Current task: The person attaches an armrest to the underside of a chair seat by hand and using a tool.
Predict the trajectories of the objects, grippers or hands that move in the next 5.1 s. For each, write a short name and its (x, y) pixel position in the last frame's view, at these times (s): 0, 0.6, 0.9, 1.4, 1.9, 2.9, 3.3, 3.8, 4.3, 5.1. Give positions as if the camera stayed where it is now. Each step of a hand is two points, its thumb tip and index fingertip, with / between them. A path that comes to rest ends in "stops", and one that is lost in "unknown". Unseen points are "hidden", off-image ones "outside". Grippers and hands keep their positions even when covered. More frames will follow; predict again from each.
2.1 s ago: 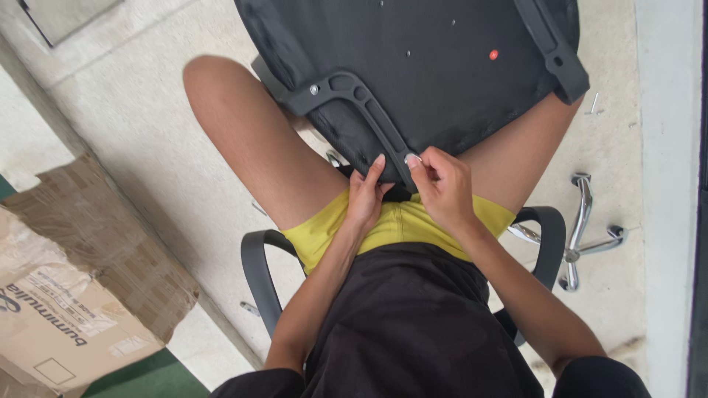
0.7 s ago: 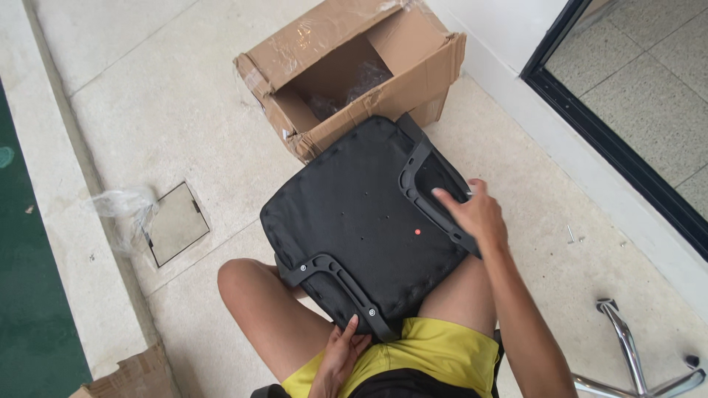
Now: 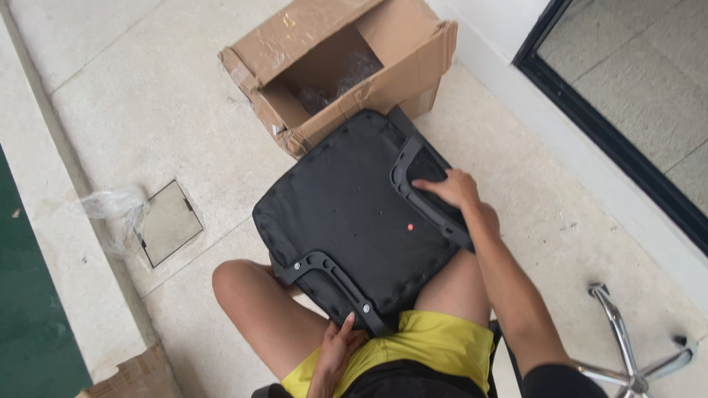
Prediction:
black chair seat: (360, 219) (362, 205) (365, 198) (357, 199) (363, 194) (368, 206) (361, 195) (359, 189) (371, 191) (371, 188)
black plastic armrest: (418, 182) (435, 186) (441, 187) (435, 192) (446, 184) (462, 208) (462, 200) (454, 200) (459, 196) (461, 194)
left hand: (352, 316)/(351, 307) (418, 188)/(404, 180) (420, 194)/(396, 177) (417, 211)/(410, 164) (449, 180)/(433, 133) (378, 168)/(421, 160) (408, 157)/(433, 162) (444, 156)/(451, 150) (440, 223)/(454, 150) (443, 221)/(446, 163)
right hand: (413, 183)/(446, 171) (434, 194)/(447, 201) (440, 201)/(455, 215) (435, 216)/(448, 226) (427, 202)/(449, 208) (476, 201)/(467, 222) (466, 208)/(472, 224) (460, 204)/(455, 201) (452, 210)/(461, 229) (441, 208)/(446, 215)

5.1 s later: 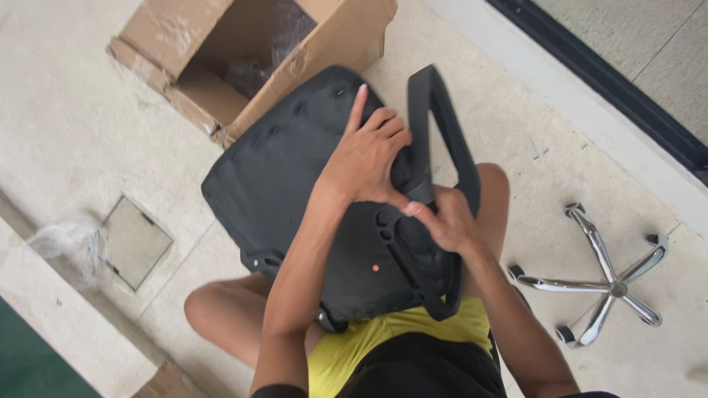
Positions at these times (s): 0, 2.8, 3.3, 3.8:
black chair seat: (326, 197) hidden hidden (291, 231)
black plastic armrest: (426, 188) hidden hidden (316, 145)
silver bolt with washer: hidden (461, 195) (460, 199) (496, 168)
right hand: (408, 204)/(415, 205) (479, 186)/(481, 187) (453, 204)/(455, 209) (490, 176)/(486, 178)

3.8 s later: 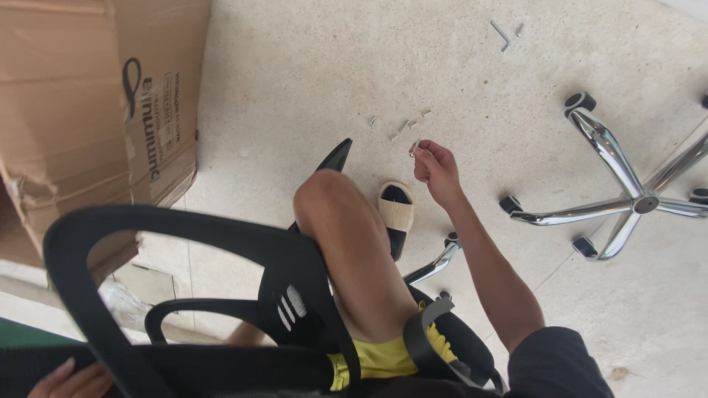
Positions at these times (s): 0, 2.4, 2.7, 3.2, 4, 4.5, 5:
black chair seat: (177, 369) outside outside outside outside (149, 392) (147, 393)
black plastic armrest: (166, 227) outside outside (203, 385) (196, 395) (197, 387) (190, 391)
silver bolt with washer: (413, 148) outside outside outside outside outside outside
left hand: outside/(73, 365) outside outside (215, 394)/(121, 360) (211, 392)/(109, 376) (212, 378)/(115, 375) (210, 381)/(111, 383)
right hand: (414, 150)/(410, 153) outside outside outside outside outside outside

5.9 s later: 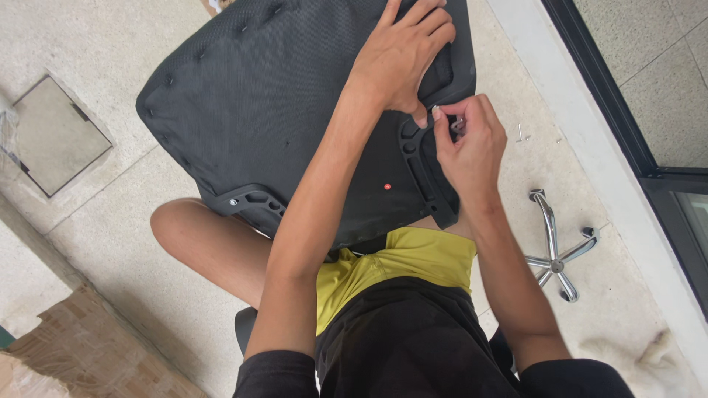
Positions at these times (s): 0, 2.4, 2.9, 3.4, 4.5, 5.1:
black chair seat: (304, 113) (307, 122) hidden hidden (317, 130) (315, 137)
silver hex key: (457, 126) hidden hidden hidden (430, 117) (444, 123)
right hand: (441, 109)/(446, 118) (500, 100)/(480, 99) (455, 102)/(446, 99) (443, 106)/(432, 107) (438, 119)/(434, 112) (438, 120)/(431, 115)

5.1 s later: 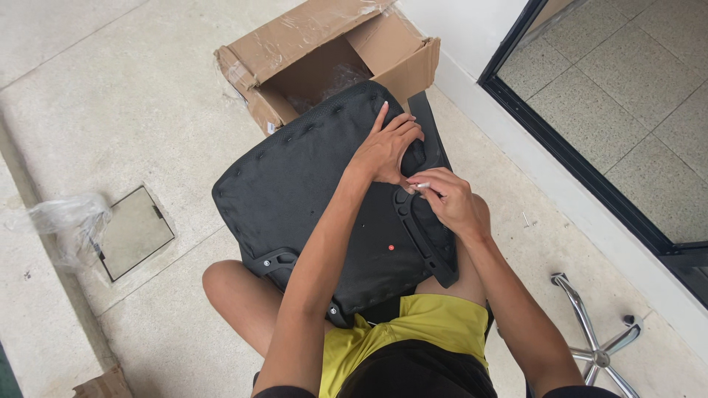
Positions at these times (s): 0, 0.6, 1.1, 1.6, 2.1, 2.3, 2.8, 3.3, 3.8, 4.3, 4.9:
silver hex key: (420, 186) (411, 187) (417, 192) (413, 189) (417, 183) (414, 186) (416, 182) (406, 191) (423, 185) (418, 189) (410, 189)
right hand: (417, 184)/(410, 181) (412, 185)/(411, 181) (402, 187)/(409, 178) (417, 180)/(413, 179) (418, 181)/(407, 181) (410, 178)/(420, 185) (417, 179)/(408, 178) (413, 182)/(409, 174) (403, 181)/(416, 185) (419, 184)/(407, 183) (408, 180)/(409, 181)

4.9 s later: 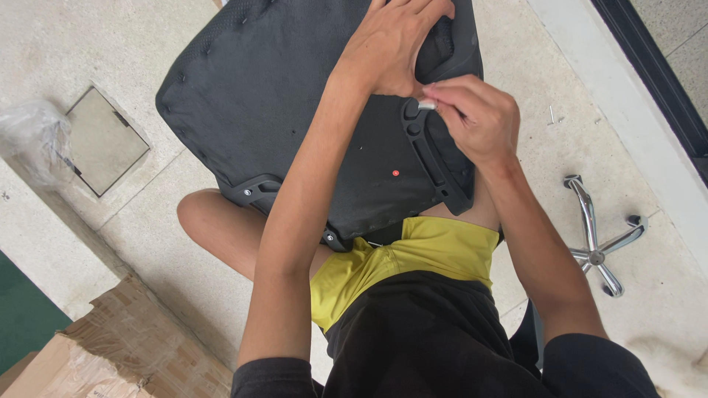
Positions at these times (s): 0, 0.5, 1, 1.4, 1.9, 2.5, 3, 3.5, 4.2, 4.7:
black chair seat: (315, 107) (315, 107) (318, 106) (320, 102) (330, 102) (348, 109) (351, 108) (350, 92) (357, 92) (366, 94)
black plastic armrest: (437, 86) (434, 90) (435, 90) (437, 85) (438, 88) (459, 92) (466, 94) (465, 81) (484, 85) (494, 98)
silver hex key: (427, 105) (447, 103) (434, 95) (426, 96) (434, 92) (458, 100) (479, 90) (483, 78) (529, 81) (543, 97)
left hand: (430, 104)/(446, 20) (429, 81)/(441, 21) (430, 88)/(442, 14) (424, 94)/(452, 9) (447, 141)/(399, 126) (460, 136)/(429, 139) (466, 137)/(432, 141) (461, 139)/(431, 139) (478, 107)/(455, 58) (497, 109)/(478, 62)
right hand: (425, 90)/(427, 93) (415, 92)/(424, 86) (416, 84)/(427, 83) (422, 81)/(421, 88) (426, 80)/(427, 86) (459, 82)/(459, 89) (480, 80)/(484, 88) (475, 67)/(484, 76) (512, 94)/(503, 98) (522, 101)/(511, 100)

